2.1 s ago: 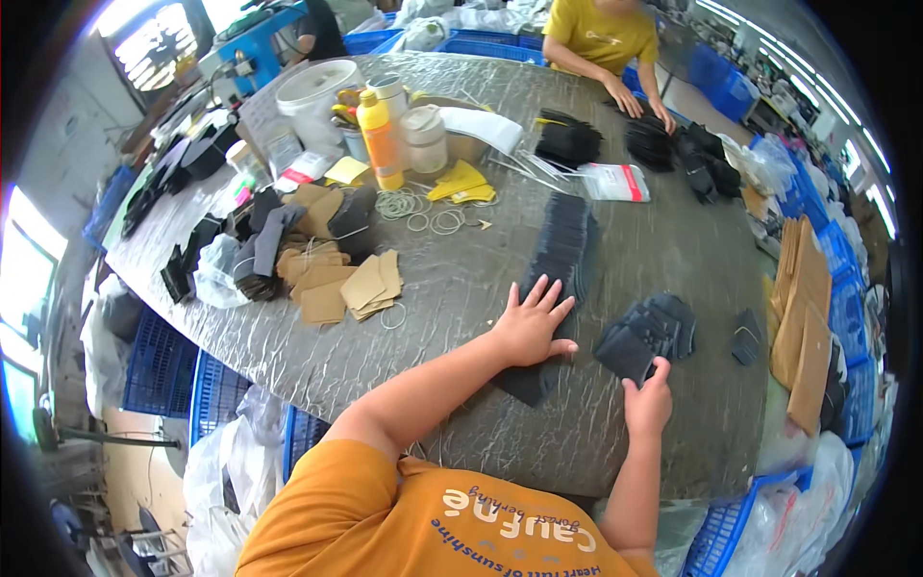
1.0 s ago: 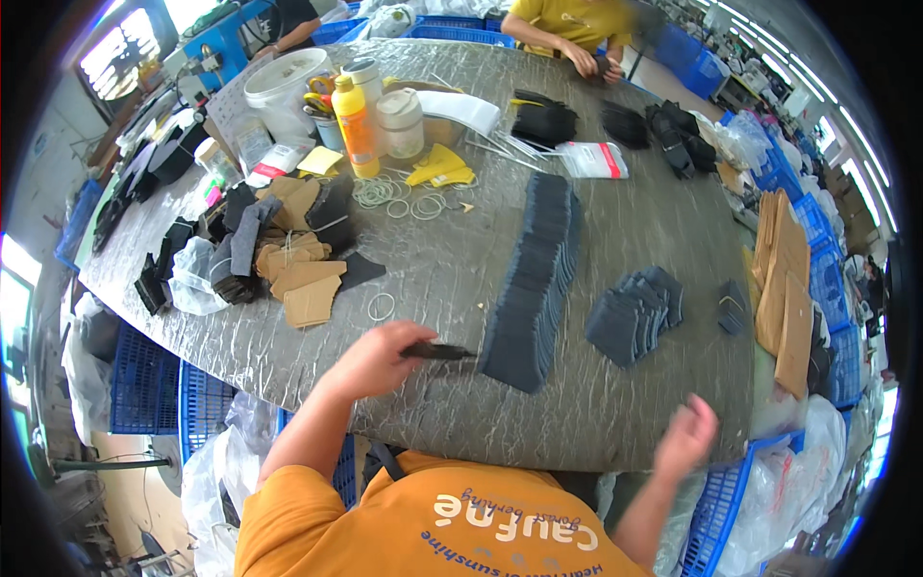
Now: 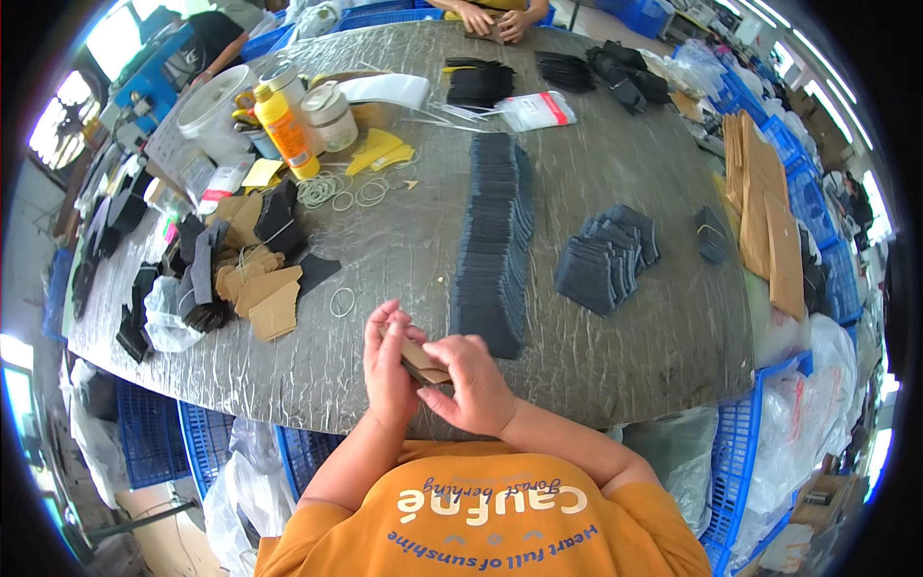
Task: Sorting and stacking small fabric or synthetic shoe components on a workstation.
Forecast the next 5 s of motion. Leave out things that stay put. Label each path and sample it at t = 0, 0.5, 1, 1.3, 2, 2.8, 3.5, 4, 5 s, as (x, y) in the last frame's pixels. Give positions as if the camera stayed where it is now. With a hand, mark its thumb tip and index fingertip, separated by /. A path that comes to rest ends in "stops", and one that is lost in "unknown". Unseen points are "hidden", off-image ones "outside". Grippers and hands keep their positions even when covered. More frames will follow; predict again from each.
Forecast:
stack of paper-backed black patches: (424, 365) (447, 371) (482, 371) (457, 350) (426, 344) (433, 345) (434, 343) (440, 347) (490, 381)
dark gray fabric shoe piece: (485, 326) (485, 326) (485, 326) (485, 326) (482, 365) (485, 365) (483, 365) (491, 362) (582, 302)
thin black adhesive patch: hidden hidden hidden (511, 366) (470, 368) (476, 368) (475, 369) (486, 366) hidden
left hand: (397, 326)/(394, 304) (425, 337)/(471, 325) (505, 386)/(514, 349) (488, 346)/(492, 327) (446, 351)/(442, 351) (452, 350)/(447, 349) (453, 353)/(447, 347) (462, 354)/(456, 345) (506, 363)/(497, 344)
right hand: (430, 384)/(431, 348) (477, 367)/(479, 353) (481, 393)/(482, 392) (530, 351)/(525, 351) (520, 409)/(523, 402) (521, 410)/(518, 400) (520, 408)/(514, 395) (511, 384)/(517, 363) (487, 394)/(487, 392)

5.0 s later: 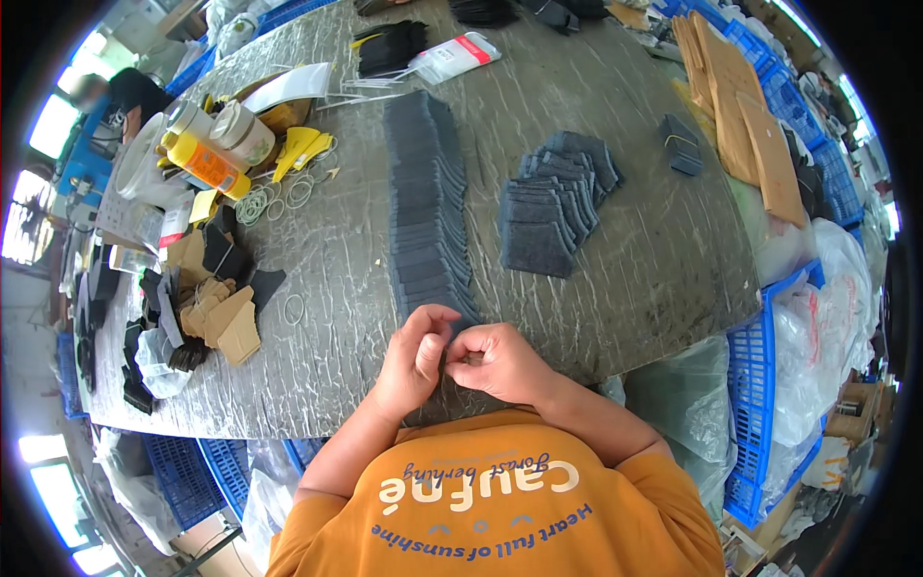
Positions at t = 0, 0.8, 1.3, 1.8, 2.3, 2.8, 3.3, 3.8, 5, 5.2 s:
stack of paper-backed black patches: (443, 361) (401, 355) (366, 337) (375, 357) hidden hidden hidden hidden (446, 370) (431, 388)
crumpled tan backing paper: hidden (509, 338) (503, 362) (539, 358) (569, 355) (566, 355) (566, 356) (555, 345) (488, 363) (495, 389)
dark gray fabric shoe piece: (436, 299) (436, 299) (436, 299) (436, 299) (436, 299) (446, 323) (444, 324) (441, 324) (540, 254) (540, 254)
thin black adhesive patch: hidden (462, 334) (449, 321) (426, 328) (434, 330) (434, 330) (438, 331) (441, 330) hidden hidden
left hand: (449, 341)/(447, 317) (437, 361)/(427, 354) (400, 332)/(375, 281) (392, 321)/(390, 320) (410, 322)/(404, 320) (412, 320)/(405, 317) (418, 322)/(402, 315) (417, 355)/(418, 331) (481, 410)/(470, 325) (435, 350)/(457, 336)
right hand: (449, 371)/(448, 369) (517, 306)/(510, 299) (470, 328)/(466, 319) (509, 333)/(510, 318) (492, 363)/(491, 355) (487, 365)/(485, 357) (489, 365)/(476, 352) (467, 343)/(479, 329) (460, 377)/(461, 379) (470, 366)/(468, 367)

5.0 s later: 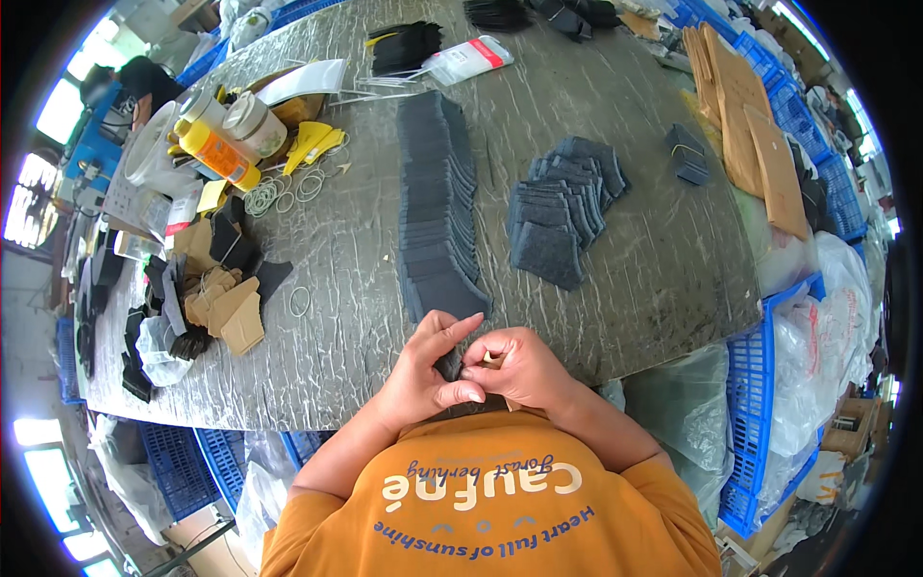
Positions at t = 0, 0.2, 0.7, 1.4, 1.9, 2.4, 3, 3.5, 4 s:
stack of paper-backed black patches: (450, 366) (435, 383) (384, 327) (394, 296) (395, 296) hidden hidden hidden (451, 359)
crumpled tan backing paper: (492, 361) (498, 386) (540, 332) (529, 332) (571, 349) (569, 349) (553, 345) (573, 324) (510, 405)
dark gray fabric shoe piece: (444, 296) (444, 296) (444, 296) (444, 296) (446, 303) (447, 303) (445, 319) (530, 263) (545, 266)
dark gray fabric shoe piece: hidden hidden hidden hidden hidden hidden (429, 274) (458, 307) (455, 330)
thin black adhesive patch: hidden (461, 372) (455, 322) (441, 309) (441, 310) (443, 308) (443, 325) hidden hidden
left hand: (484, 406)/(475, 323) (441, 346)/(462, 333) (412, 327)/(406, 325) (414, 298)/(406, 300) (416, 297)/(407, 297) (415, 301)/(406, 300) (396, 292)/(381, 293) (436, 321)/(434, 291) (491, 381)/(473, 310)
right hand: (464, 374)/(464, 376) (474, 363)/(472, 364) (561, 293)/(559, 290) (509, 327)/(511, 320) (493, 349)/(483, 332) (495, 347)/(478, 327) (469, 354)/(466, 336) (556, 274)/(565, 271) (463, 375)/(464, 370)

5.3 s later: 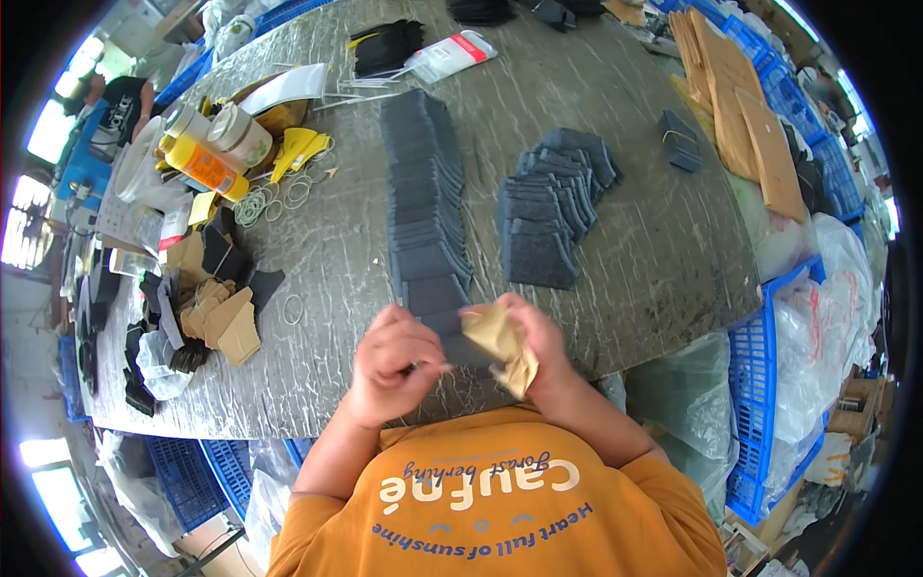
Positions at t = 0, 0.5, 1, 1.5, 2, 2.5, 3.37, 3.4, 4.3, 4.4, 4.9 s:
stack of paper-backed black patches: (405, 371) hidden hidden hidden (405, 334) (433, 329) (428, 353) (430, 355) hidden hidden hidden
crumpled tan backing paper: (503, 346) (564, 351) (546, 374) (576, 379) (510, 347) (500, 397) (513, 394) (513, 396) (527, 361) (522, 361) (564, 363)
dark gray fabric shoe piece: (437, 325) (437, 325) (437, 325) (452, 337) (464, 332) (530, 267) stops
thin black adhesive patch: (461, 351) (447, 341) (446, 342) (446, 341) (460, 336) hidden hidden hidden hidden hidden hidden
thin black adhesive patch: hidden hidden hidden hidden hidden hidden (482, 381) (485, 383) (434, 310) stops
left hand: (440, 358)/(431, 358) (419, 329)/(414, 328) (418, 329)/(414, 330) (420, 330)/(413, 327) (430, 336)/(423, 335) (465, 322)/(446, 298) (462, 360)/(465, 344) (462, 361)/(465, 349) (405, 295)/(400, 295) stops
right hand: (504, 313)/(491, 312) (563, 304)/(576, 303) (521, 352)/(518, 349) (501, 384)/(483, 363) (486, 353)/(489, 324) (463, 358)/(461, 348) (476, 348)/(460, 352) (478, 347)/(458, 352) (502, 334)/(503, 325) (499, 339)/(498, 330) (486, 362)/(473, 339)

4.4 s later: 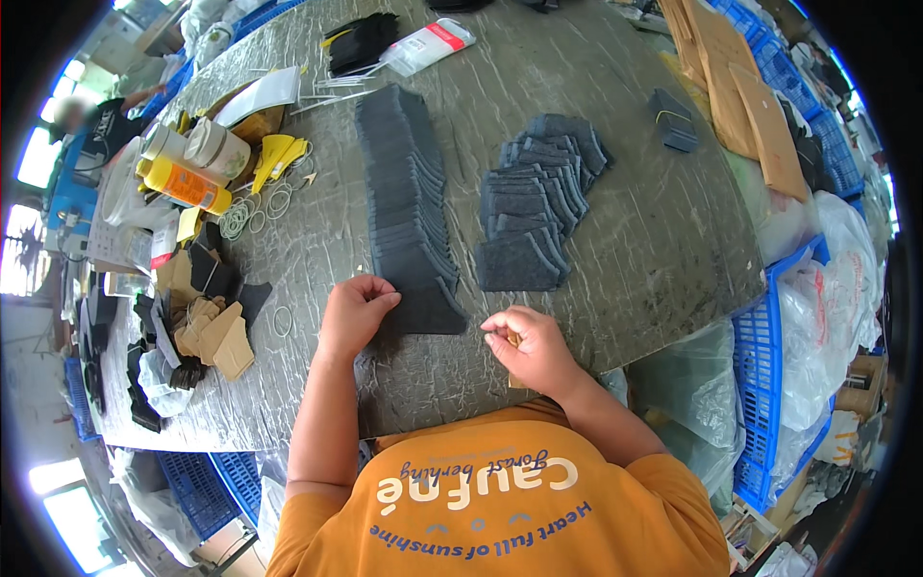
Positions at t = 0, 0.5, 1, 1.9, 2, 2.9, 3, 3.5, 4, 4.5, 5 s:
stack of paper-backed black patches: hidden hidden hidden (430, 368) (430, 368) (387, 360) (382, 359) hidden hidden hidden (434, 363)
crumpled tan backing paper: (515, 361) (559, 359) (534, 371) (479, 394) (482, 391) (511, 333) (547, 323) (551, 337) (567, 354) (533, 370) (495, 387)
dark gray fabric shoe piece: (430, 307) (424, 310) (428, 312) (521, 231) (521, 231) (521, 231) (521, 231) (521, 231) (521, 231) (521, 231) hidden
dark gray fabric shoe piece: hidden hidden hidden (439, 327) (439, 327) (439, 327) (439, 327) (439, 327) (437, 323) (445, 321) (526, 241)
thin black adhesive patch: hidden hidden hidden hidden hidden (449, 333) (434, 312) (432, 320) (430, 325) (443, 324) hidden
left hand: (393, 298)/(388, 299) (393, 301)/(389, 299) (399, 299)/(393, 294) (427, 311)/(432, 282) (436, 314)/(435, 283) (429, 343)/(428, 340) (390, 305)/(384, 306) (400, 310)/(397, 310) (401, 310)/(397, 310) (408, 311)/(400, 308) (435, 295)/(427, 284)
right hand: (489, 339)/(489, 330) (479, 363)/(464, 340) (475, 355)/(468, 325) (439, 366)/(437, 353) (440, 363)/(439, 354) (516, 298)/(504, 295) (562, 280)/(558, 277) (549, 298)/(564, 286) (487, 364)/(468, 344) (473, 341)/(469, 316) (454, 348)/(451, 336)

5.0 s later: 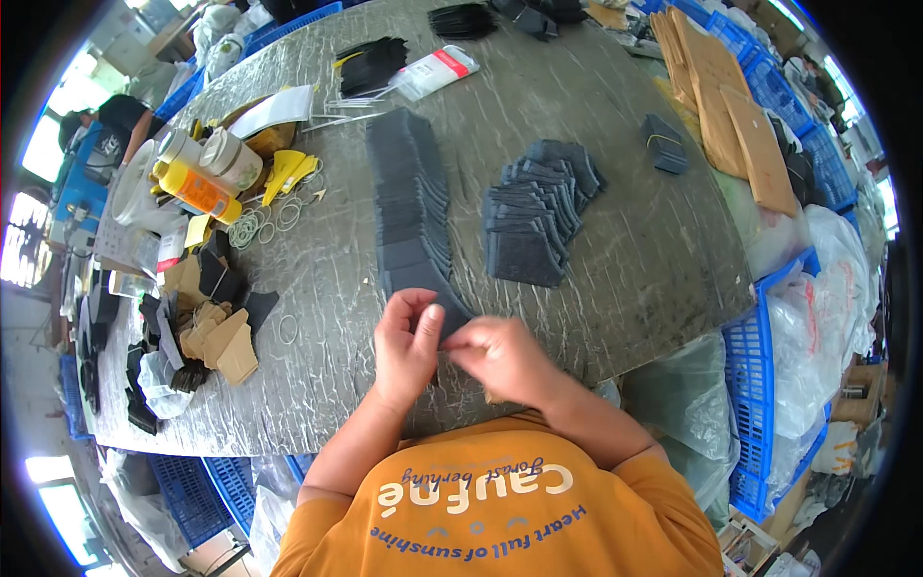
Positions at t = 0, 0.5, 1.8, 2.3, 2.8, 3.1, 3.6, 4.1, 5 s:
stack of paper-backed black patches: (434, 372) (430, 386) hidden hidden (405, 358) (432, 374) (423, 394) (356, 368) (364, 403)
crumpled tan backing paper: (492, 397) (496, 395) (527, 364) (561, 360) (553, 298) (482, 394) (498, 389) (708, 375) hidden
dark gray fabric shoe piece: (448, 310) (448, 310) (448, 310) (442, 321) (521, 268) stops
thin black adhesive patch: hidden (447, 383) (436, 332) (436, 329) hidden hidden hidden hidden hidden
thin black adhesive patch: hidden hidden hidden hidden hidden hidden (470, 378) (404, 312) (408, 352)
left hand: (437, 307)/(429, 297) (446, 322)/(457, 322) (406, 323)/(400, 323) (408, 319)/(402, 322) (408, 299)/(411, 305) (432, 300)/(436, 308) (457, 343)/(458, 327) (368, 317)/(364, 313) (375, 351)/(372, 350)
right hand: (453, 359)/(451, 348) (460, 360)/(446, 366) (504, 344)/(499, 331) (483, 364)/(466, 345) (538, 271)/(546, 246) (442, 366)/(438, 363) (477, 348)/(459, 346) (739, 352)/(737, 352) (472, 347)/(470, 324)

